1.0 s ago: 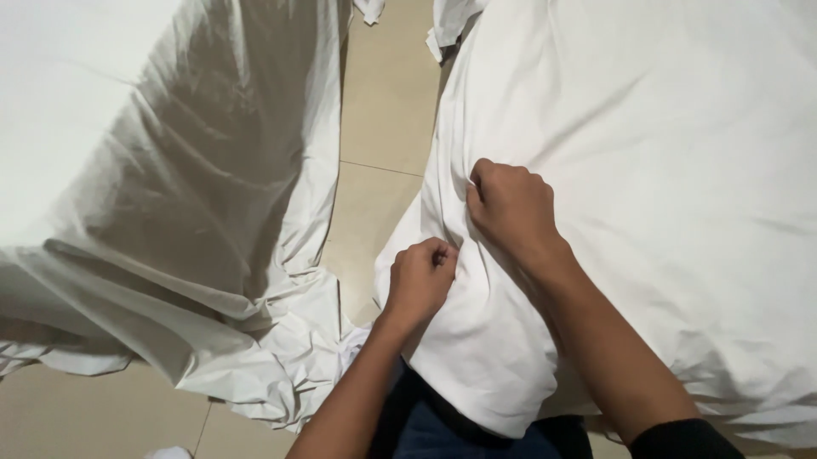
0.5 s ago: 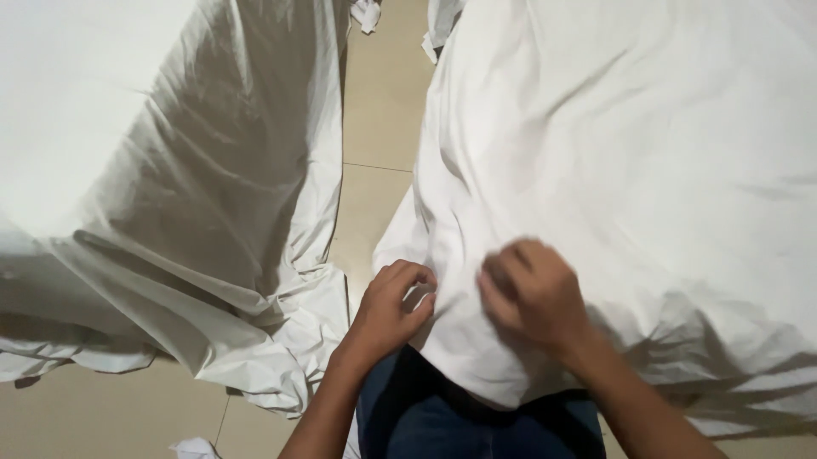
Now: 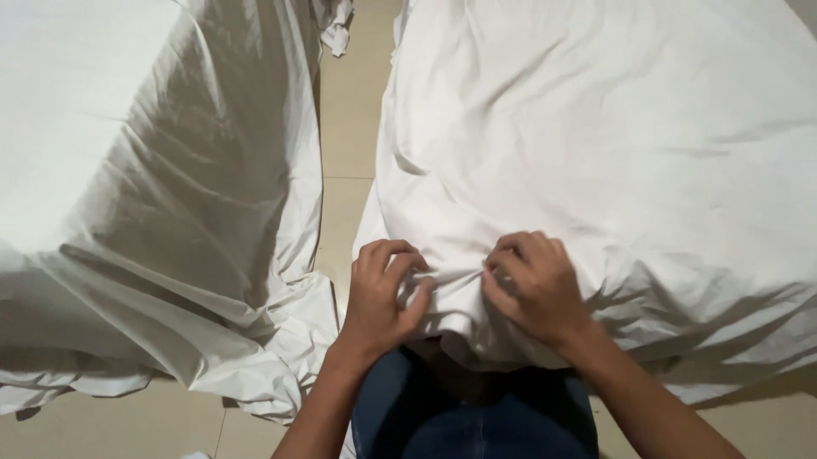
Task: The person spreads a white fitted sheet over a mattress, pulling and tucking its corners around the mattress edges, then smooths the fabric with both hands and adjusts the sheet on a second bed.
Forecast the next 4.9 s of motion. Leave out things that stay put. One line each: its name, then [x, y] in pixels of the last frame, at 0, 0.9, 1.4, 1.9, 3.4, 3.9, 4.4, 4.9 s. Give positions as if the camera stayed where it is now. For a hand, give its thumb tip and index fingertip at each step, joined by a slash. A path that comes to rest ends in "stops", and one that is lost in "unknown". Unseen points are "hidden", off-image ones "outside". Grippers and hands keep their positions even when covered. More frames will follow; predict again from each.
white bed sheet: [574, 185] [576, 190] [580, 186] [581, 184] [574, 212] [554, 214] [563, 221] [568, 207]
left hand: [427, 286]/[420, 266] [472, 272]/[474, 241] [437, 202]/[435, 190] [476, 253]/[495, 224] [465, 268]/[461, 250] [354, 353]/[356, 337] [437, 282]/[442, 258] [436, 288]/[436, 252]
right hand: [488, 275]/[496, 267] [552, 166]/[558, 163] [495, 260]/[516, 231] [525, 228]/[525, 205] [484, 279]/[509, 245] [402, 378]/[410, 360] [507, 286]/[510, 263] [501, 279]/[519, 249]

